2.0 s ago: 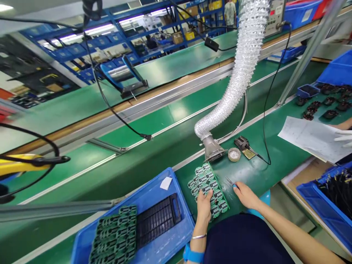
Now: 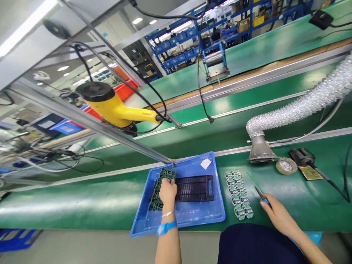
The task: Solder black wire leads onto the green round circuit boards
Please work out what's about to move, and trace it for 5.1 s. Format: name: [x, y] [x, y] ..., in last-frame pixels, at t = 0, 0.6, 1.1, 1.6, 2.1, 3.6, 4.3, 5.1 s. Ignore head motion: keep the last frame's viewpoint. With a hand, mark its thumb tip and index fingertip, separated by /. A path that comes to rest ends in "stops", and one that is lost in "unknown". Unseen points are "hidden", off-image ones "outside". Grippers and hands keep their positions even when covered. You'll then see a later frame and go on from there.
blue-handled cutting pliers: [263, 197] [251, 198] [263, 192] [271, 196] [266, 201] [263, 193] [255, 192] [250, 196]
green circuit board panel: [164, 188] [234, 194] [239, 198] [239, 195] [239, 195] hidden hidden hidden
green circuit board panel: hidden [165, 190] [165, 190] [165, 190] [162, 187] [241, 196] [238, 195] [238, 195]
left hand: [174, 181]/[170, 182] [231, 189]/[227, 185] [236, 191]/[233, 188] [211, 186]/[204, 179] [173, 185]/[171, 186] [233, 186]/[232, 186] [175, 183]/[166, 181] [170, 184]/[165, 185]
right hand: [261, 201]/[260, 196] [251, 203]/[251, 203] [264, 197]/[266, 197] [269, 199]/[273, 200] [264, 203]/[266, 203] [264, 198]/[268, 196] [249, 199]/[253, 192] [248, 202]/[248, 198]

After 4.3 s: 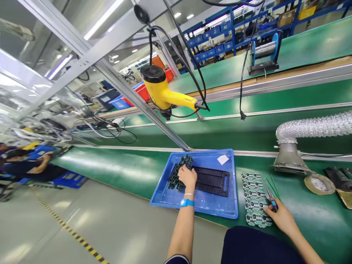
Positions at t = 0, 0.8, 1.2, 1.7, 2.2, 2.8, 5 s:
blue-handled cutting pliers: [273, 202] [267, 205] [270, 204] [260, 201] [267, 206] [284, 206] [272, 208]
green circuit board panel: [182, 172] [182, 171] [184, 171] [216, 178] [250, 195] [258, 201] [259, 202]
green circuit board panel: hidden hidden hidden [186, 173] [186, 173] [186, 173] [236, 185]
left hand: [192, 170]/[185, 166] [188, 171]/[183, 170] [190, 169]/[185, 168] [212, 171]/[209, 170] [245, 188]/[241, 184] [252, 194]/[249, 188] [231, 176]/[227, 177]
right hand: [265, 207]/[270, 202] [264, 210]/[264, 205] [266, 205]/[265, 201] [258, 203]/[255, 199] [264, 207]/[261, 203] [286, 211]/[290, 210] [269, 210]/[266, 208]

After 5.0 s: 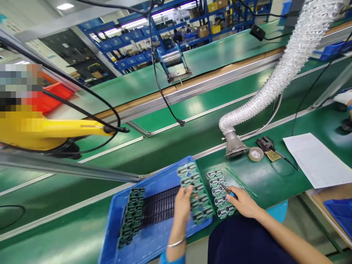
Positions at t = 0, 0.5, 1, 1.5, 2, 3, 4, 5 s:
blue-handled cutting pliers: [230, 192] [235, 191] [242, 184] [242, 183] [239, 187] [227, 190] [235, 186] [220, 197]
green circuit board panel: [195, 192] [218, 193] [220, 192] [222, 189] [222, 189] [222, 189] hidden hidden
green circuit board panel: [133, 216] [133, 216] [133, 216] [133, 216] [131, 213] [210, 190] [222, 185] [222, 185]
green circuit board panel: hidden hidden hidden hidden hidden [127, 220] [127, 220] [201, 203]
left hand: [189, 186]/[188, 188] [214, 184]/[213, 184] [217, 184]/[213, 182] [199, 189]/[191, 183] [138, 208]/[133, 207] [205, 187]/[206, 186] [197, 192]/[188, 187] [199, 196]/[199, 193]
right hand: [228, 196]/[227, 195] [232, 194]/[234, 198] [242, 186]/[243, 185] [240, 186]/[242, 183] [234, 189]/[238, 185] [224, 194]/[225, 195] [232, 188]/[234, 186] [218, 202]/[219, 201]

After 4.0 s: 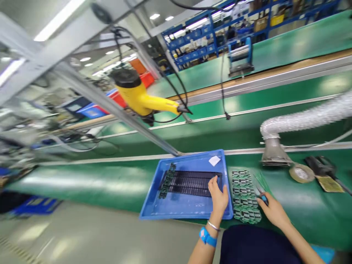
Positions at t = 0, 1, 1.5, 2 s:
blue-handled cutting pliers: [262, 197] [247, 200] [257, 204] [280, 193]
green circuit board panel: [167, 180] [228, 196] [242, 201] [242, 195]
thin green board edge strips: [263, 183] [263, 183] [263, 183] [271, 186]
left hand: [221, 185]/[215, 177] [226, 189]/[225, 186] [238, 194]/[233, 190] [241, 192]/[233, 190]
right hand: [258, 197]/[260, 197] [244, 203]/[244, 204] [254, 209]/[254, 211] [280, 200]/[283, 199]

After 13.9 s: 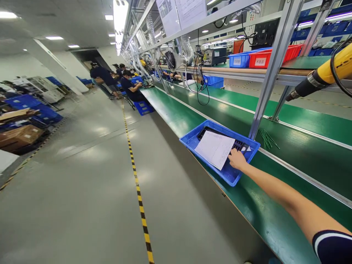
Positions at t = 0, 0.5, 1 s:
shallow blue plastic tray: [219, 150] [220, 150] [228, 150]
right hand: [231, 160]/[231, 158] [231, 154]/[232, 154] [267, 263]/[255, 224]

